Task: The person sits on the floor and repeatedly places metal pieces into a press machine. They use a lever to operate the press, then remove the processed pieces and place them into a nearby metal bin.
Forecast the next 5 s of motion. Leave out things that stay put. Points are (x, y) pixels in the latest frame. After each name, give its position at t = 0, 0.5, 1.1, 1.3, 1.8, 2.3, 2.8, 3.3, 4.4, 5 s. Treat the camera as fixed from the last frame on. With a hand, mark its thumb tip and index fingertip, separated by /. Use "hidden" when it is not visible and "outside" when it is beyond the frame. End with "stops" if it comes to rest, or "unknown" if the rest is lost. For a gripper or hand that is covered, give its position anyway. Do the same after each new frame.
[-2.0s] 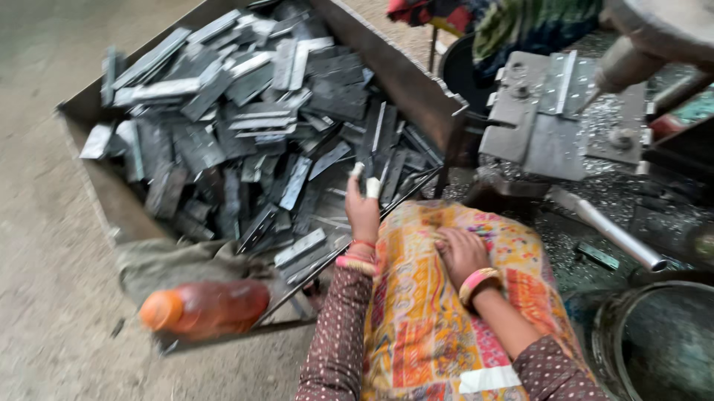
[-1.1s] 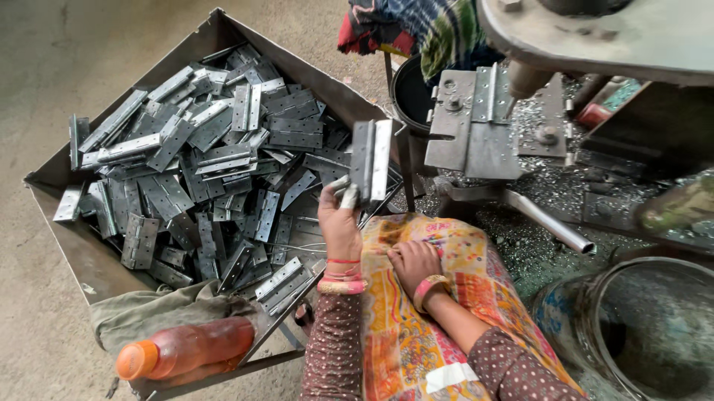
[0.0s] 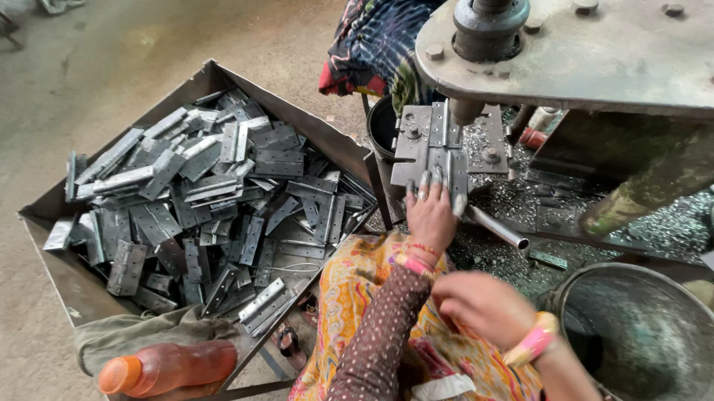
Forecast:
metal press lever: (494, 226) (472, 220) (468, 247) (465, 231) (466, 231) (465, 240) (468, 254) (480, 244) (480, 244) (465, 230)
steel hinge: (447, 173) (439, 167) (439, 163) (438, 151) (443, 144) (439, 143) (438, 134) (454, 198) (439, 166) (437, 154)
left hand: (453, 197)/(442, 184) (438, 194)/(435, 180) (435, 191)/(433, 177) (435, 174)/(432, 162) (438, 174)/(436, 161) (438, 169)/(435, 156) (430, 161)/(432, 151) (442, 216)/(443, 204) (437, 188)/(434, 172) (432, 179)/(430, 162)
right hand: (450, 310)/(445, 294) (466, 241)/(484, 229) (471, 271)/(489, 260) (470, 255)/(488, 246) (474, 259)/(492, 249) (471, 267)/(489, 256) (467, 273)/(487, 268) (503, 217)/(523, 210) (479, 228)/(503, 219) (466, 264)/(485, 247)

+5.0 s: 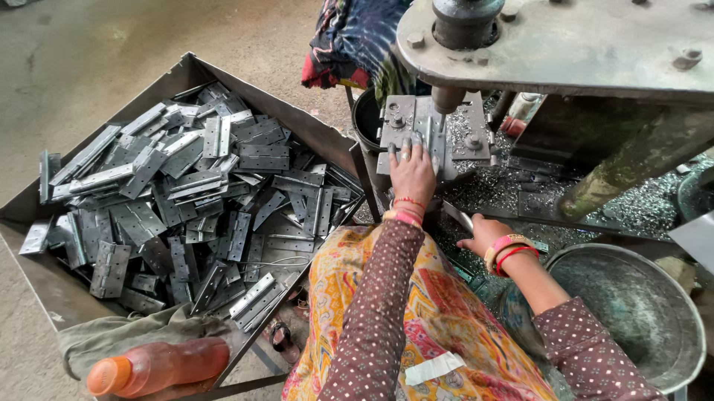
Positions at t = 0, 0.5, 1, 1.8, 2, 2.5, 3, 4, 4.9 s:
metal press lever: (457, 216) (456, 223) (461, 230) (457, 217) (460, 239) (467, 220) (465, 218) (460, 224) (459, 221)
steel hinge: (428, 141) (428, 143) (429, 135) (428, 117) (426, 116) (425, 108) stops
steel hinge: (318, 212) (318, 212) (318, 212) (318, 212) (318, 212) (318, 212) (315, 211) (422, 165) (429, 154)
left hand: (425, 166)/(423, 149) (424, 169)/(421, 157) (425, 170)/(423, 158) (423, 150)/(423, 142) (425, 149)/(425, 143) (316, 197)/(295, 186) (308, 216)/(299, 212) (434, 186)/(411, 170) (426, 180)/(424, 168)
right hand: (459, 250)/(477, 233) (461, 254)/(478, 239) (463, 258)/(479, 248) (463, 250)/(480, 237) (465, 260)/(479, 252) (467, 243)/(494, 236) (466, 241)/(494, 236) (460, 250)/(483, 238) (464, 250)/(484, 240)

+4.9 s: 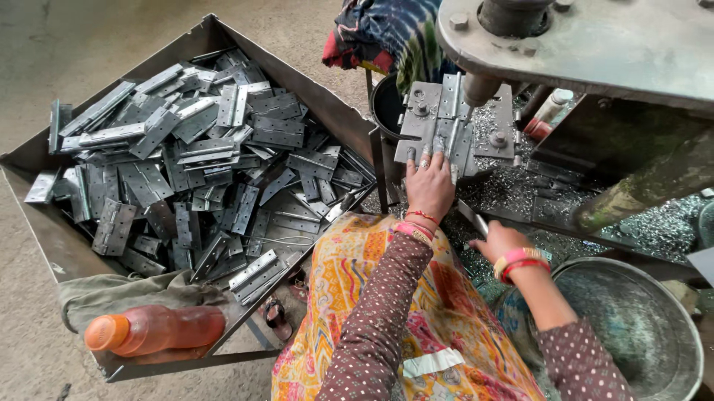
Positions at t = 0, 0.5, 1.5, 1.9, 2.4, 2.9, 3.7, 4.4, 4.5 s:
metal press lever: (472, 217) (472, 218) (472, 228) (470, 227) (471, 237) (478, 221) (478, 221) (471, 217) (472, 227)
steel hinge: (452, 146) (450, 139) (457, 107) (452, 112) (454, 106) (456, 130) (431, 153) (450, 146) (453, 142)
left hand: (444, 173)/(444, 160) (446, 168)/(444, 154) (450, 155)/(450, 148) (443, 138)/(443, 135) (444, 128)/(445, 125) (447, 161)/(447, 156) (454, 163)/(451, 149) (446, 166)/(444, 149) (446, 162)/(445, 147)
right hand: (473, 247)/(495, 239) (475, 243)/(496, 237) (470, 256)/(488, 253) (470, 253)/(492, 246) (471, 259)/(486, 246) (486, 212)/(509, 202) (496, 208)/(519, 201) (481, 220)/(500, 213) (469, 246)/(493, 228)

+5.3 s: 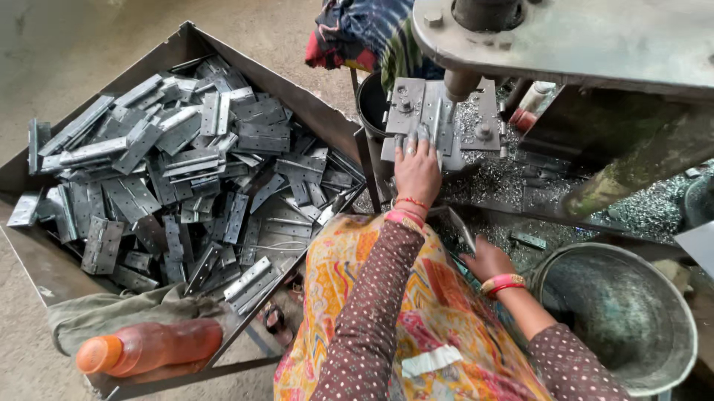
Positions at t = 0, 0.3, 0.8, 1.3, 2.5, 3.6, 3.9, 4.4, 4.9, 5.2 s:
metal press lever: (462, 231) (463, 217) (463, 211) (468, 222) (475, 220) (460, 223) (464, 230) (463, 237) (462, 234) (464, 213)
steel hinge: (437, 126) (441, 116) (440, 111) (437, 97) (437, 97) (437, 97) (437, 97) hidden hidden hidden
steel hinge: (299, 167) (299, 167) (299, 167) (299, 167) (302, 179) (435, 150) (437, 138) (434, 132) (436, 118) (438, 111)
left hand: (432, 167)/(430, 157) (437, 150)/(435, 141) (435, 148)/(434, 139) (422, 149)/(426, 138) (311, 194)/(313, 183) (437, 167)/(432, 157) (432, 167)/(432, 155) (431, 157)/(428, 147) (435, 147)/(434, 139) (433, 146)/(434, 140)
right hand: (459, 261)/(477, 253) (460, 249)/(484, 238) (464, 242)/(487, 230) (467, 248)/(486, 240) (472, 247)/(499, 239) (458, 252)/(481, 243) (462, 256)/(479, 249) (463, 260)/(478, 256) (461, 251)/(478, 246) (464, 243)/(486, 232)

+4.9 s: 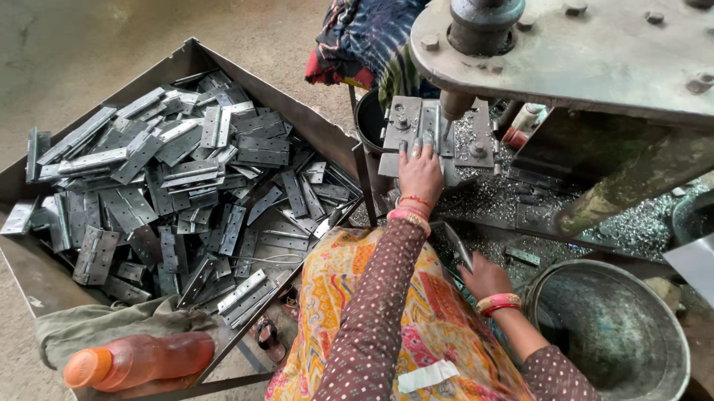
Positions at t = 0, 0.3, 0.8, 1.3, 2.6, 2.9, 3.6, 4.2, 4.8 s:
metal press lever: (459, 246) (461, 225) (460, 235) (476, 238) (461, 246) (460, 241) (456, 225) (456, 224) (456, 231)
steel hinge: (437, 131) (440, 125) (437, 124) (456, 188) (437, 160) (438, 160) (432, 144) (436, 132) (435, 123)
left hand: (434, 159)/(433, 152) (432, 159)/(433, 152) (432, 154)/(432, 150) (445, 203)/(444, 194) (432, 178)/(430, 167) (432, 178)/(431, 167) (428, 171)/(425, 161) (431, 160)/(430, 156) (429, 156)/(429, 147)
right hand: (458, 264)/(475, 259) (460, 255)/(483, 245) (459, 255)/(481, 252) (490, 215)/(516, 205) (455, 266)/(481, 245) (456, 274)/(477, 259) (457, 256)/(477, 242) (455, 258)/(475, 245) (455, 260)/(477, 250)

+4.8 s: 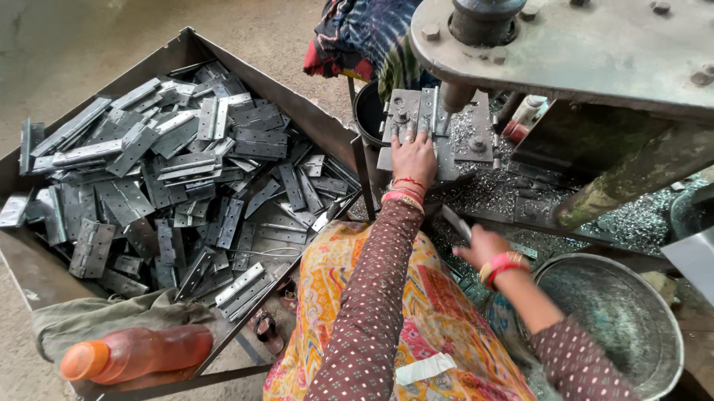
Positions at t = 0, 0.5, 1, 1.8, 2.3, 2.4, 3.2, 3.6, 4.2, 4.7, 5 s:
metal press lever: (456, 223) (457, 221) (477, 231) (470, 220) (461, 221) (462, 220) (461, 221) (459, 226) (457, 221) (458, 215) (458, 232)
steel hinge: (292, 187) (292, 187) (292, 187) (293, 174) (423, 146) (433, 151) (441, 157) (438, 150) (434, 135) (438, 119) (439, 116)
left hand: (428, 147)/(427, 139) (426, 150)/(426, 141) (368, 152)/(369, 134) (308, 184)/(292, 171) (411, 162)/(414, 136) (416, 169)/(410, 140) (455, 176)/(433, 161) (435, 169)/(433, 156) (432, 155)/(429, 143) (435, 151)/(434, 146) (433, 162)/(433, 158)
right hand: (456, 252)/(477, 241) (456, 252)/(479, 241) (471, 251)/(494, 245) (469, 245)/(496, 239) (461, 246)/(484, 237) (461, 246)/(484, 237) (458, 249)/(482, 239) (459, 251)/(477, 245) (457, 249)/(478, 241) (457, 247)/(479, 238) (457, 260)/(476, 255)

